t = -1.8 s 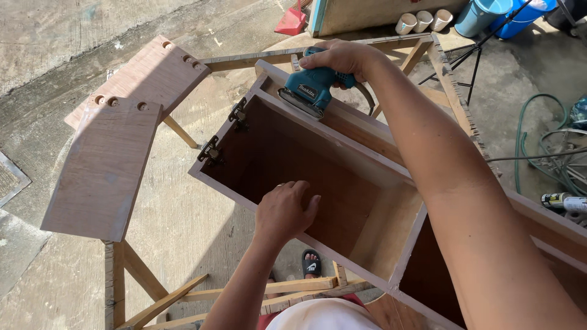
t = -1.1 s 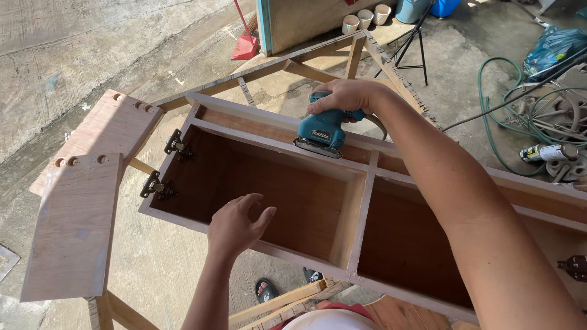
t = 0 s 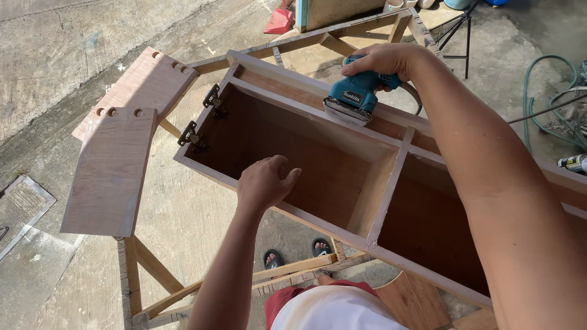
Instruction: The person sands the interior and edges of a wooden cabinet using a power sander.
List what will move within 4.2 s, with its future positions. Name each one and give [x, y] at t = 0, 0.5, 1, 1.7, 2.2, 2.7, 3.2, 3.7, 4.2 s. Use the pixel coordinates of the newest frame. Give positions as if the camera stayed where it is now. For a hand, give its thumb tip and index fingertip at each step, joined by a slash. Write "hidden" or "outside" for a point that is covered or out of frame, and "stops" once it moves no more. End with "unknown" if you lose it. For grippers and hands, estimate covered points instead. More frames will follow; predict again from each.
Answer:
teal Makita palm sander: [354, 93] [391, 106] [401, 108] [400, 109] [401, 110] [402, 122] [386, 180] [397, 184] [401, 179]
left hand: [298, 170]/[286, 174] [300, 171]/[288, 169] [300, 171]/[288, 172] [300, 171]/[288, 169] [299, 171]/[287, 169] [298, 170]/[287, 167] [296, 170]/[285, 162] [292, 169]/[287, 175] [291, 169]/[289, 173]
right hand: [341, 72]/[346, 67] [379, 87]/[382, 76] [388, 89]/[392, 74] [388, 89]/[392, 75] [389, 91]/[392, 74] [396, 105]/[396, 82] [384, 188]/[385, 151] [388, 187]/[409, 147] [389, 180]/[415, 147]

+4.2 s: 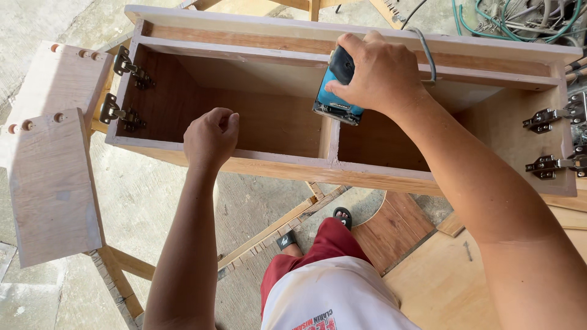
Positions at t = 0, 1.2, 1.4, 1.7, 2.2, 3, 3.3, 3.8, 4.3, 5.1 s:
teal Makita palm sander: [338, 89] [356, 66] [351, 66] [350, 72] [350, 98] [347, 137] [340, 163] [344, 135] [346, 111] [334, 147]
left hand: [232, 116]/[233, 123] [349, 155]/[341, 136] [347, 157]/[342, 140] [348, 164]/[343, 146] [295, 156]/[290, 137] [291, 157]/[277, 144] stops
right hand: [327, 93]/[342, 51] [344, 64]/[358, 21] [341, 61]/[360, 22] [342, 69]/[356, 25] [348, 102]/[342, 63] [349, 143]/[332, 110] [344, 171]/[325, 139] [343, 148]/[329, 116] [340, 129]/[326, 86] [334, 151]/[321, 116]

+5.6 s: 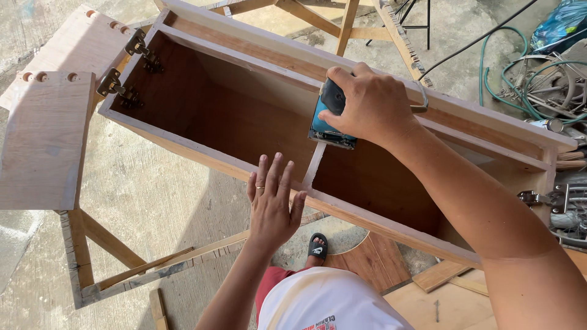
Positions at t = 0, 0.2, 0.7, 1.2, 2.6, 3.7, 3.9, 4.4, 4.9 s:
teal Makita palm sander: [331, 116] [331, 113] [348, 95] [337, 116] [298, 179] [300, 180] [300, 175] [314, 143] [333, 174]
left hand: [301, 190]/[289, 163] [310, 197]/[309, 171] [310, 194]/[318, 177] [282, 193]/[282, 182] [232, 196]/[229, 181] [226, 208]/[221, 192] [223, 210]/[219, 194] [230, 211]/[223, 196] [250, 196]/[246, 181]
right hand: [323, 114]/[328, 77] [321, 115]/[333, 76] [341, 90]/[359, 55] [325, 127]/[336, 88] [301, 197]/[282, 172] [304, 193]/[282, 162] [303, 193]/[284, 165] [313, 155]/[299, 120] [341, 179]/[332, 140]

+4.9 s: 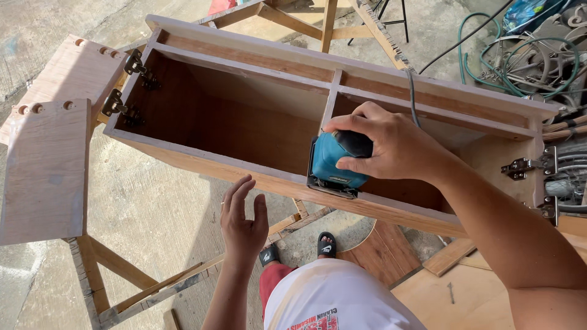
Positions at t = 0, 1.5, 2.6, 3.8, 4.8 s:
teal Makita palm sander: [337, 161] [489, 142] [355, 144] [458, 150] [447, 140]
left hand: [259, 194]/[254, 180] [331, 208]/[329, 185] [311, 163]/[312, 182] [428, 119]/[434, 136] [375, 154]/[366, 132]
right hand: [345, 165]/[331, 129] [528, 149]/[495, 134] [354, 162]/[393, 143] [457, 159]/[430, 152] [480, 142]/[481, 128]

